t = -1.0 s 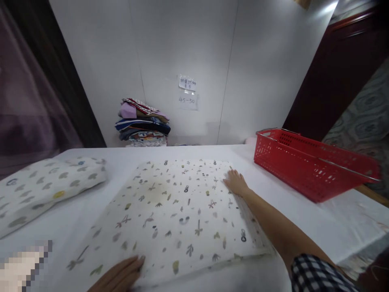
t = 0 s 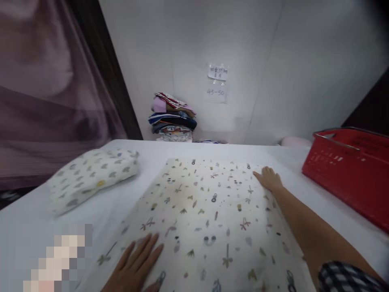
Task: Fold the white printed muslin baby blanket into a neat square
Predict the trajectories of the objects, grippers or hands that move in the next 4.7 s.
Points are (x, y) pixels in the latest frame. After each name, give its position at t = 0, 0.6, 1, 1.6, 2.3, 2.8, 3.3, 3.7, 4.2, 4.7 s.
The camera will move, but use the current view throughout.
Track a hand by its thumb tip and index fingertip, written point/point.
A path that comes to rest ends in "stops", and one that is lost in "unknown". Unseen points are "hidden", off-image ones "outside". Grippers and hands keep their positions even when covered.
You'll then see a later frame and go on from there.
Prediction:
white printed muslin baby blanket: (207, 214) (207, 214) (207, 214) (207, 214) (207, 214) (207, 214) (209, 241) (209, 245) (208, 239) (208, 238)
right hand: (254, 173)/(261, 170) (251, 188)/(255, 179) (250, 193)/(251, 183) (245, 187)/(248, 177) (241, 180)/(244, 172) (264, 216)/(266, 203) outside outside outside outside

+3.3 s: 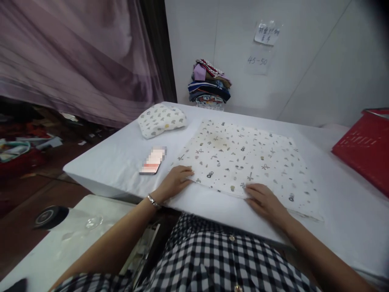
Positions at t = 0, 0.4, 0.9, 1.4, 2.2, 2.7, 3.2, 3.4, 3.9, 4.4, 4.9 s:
left hand: (191, 180)/(194, 175) (193, 175)/(195, 175) (203, 185)/(208, 180) (211, 182)/(212, 184) (213, 185)/(215, 178) (199, 173)/(206, 172) (204, 178)/(204, 176) (204, 176)/(204, 177) (204, 169)/(203, 171) (219, 186)/(222, 184) (217, 185)/(218, 185)
right hand: (249, 200)/(244, 191) (250, 191)/(244, 189) (250, 191)/(245, 191) (246, 195)/(242, 192) (248, 187)/(245, 191) (247, 190)/(243, 189) (246, 189)/(246, 194) (243, 193)/(242, 194) (248, 184)/(244, 183) (250, 184)/(245, 186) (244, 190)/(238, 186)

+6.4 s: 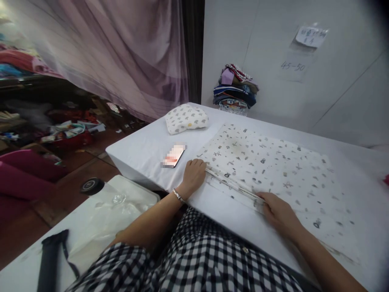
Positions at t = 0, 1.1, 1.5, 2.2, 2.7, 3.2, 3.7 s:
left hand: (202, 170)/(205, 169) (189, 169)/(189, 165) (188, 170)/(189, 166) (183, 172)/(187, 167) (183, 172)/(186, 166) (187, 171)/(190, 169) (183, 173)/(186, 171)
right hand: (266, 204)/(256, 196) (226, 184)/(219, 180) (218, 181)/(213, 178) (216, 183)/(212, 181) (217, 180)/(212, 178) (216, 181)/(212, 178) (214, 184)/(209, 182)

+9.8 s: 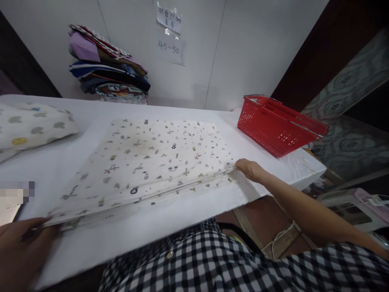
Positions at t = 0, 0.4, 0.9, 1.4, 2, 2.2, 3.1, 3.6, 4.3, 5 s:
right hand: (238, 168)/(235, 169) (237, 171)/(235, 172) (223, 183)/(219, 182) (213, 160)/(209, 161) (208, 153)/(207, 156) (208, 148)/(207, 151) (215, 177)/(212, 178) (216, 178)/(212, 180) (219, 182)/(215, 185) (223, 182)/(216, 181)

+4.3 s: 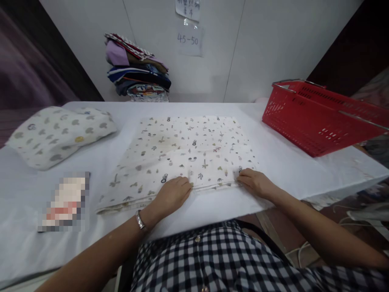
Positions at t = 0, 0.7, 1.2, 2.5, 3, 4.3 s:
right hand: (242, 181)/(237, 183) (246, 182)/(238, 179) (256, 178)/(249, 174) (270, 179)/(264, 176) (260, 177)/(264, 179) (261, 172)/(267, 174)

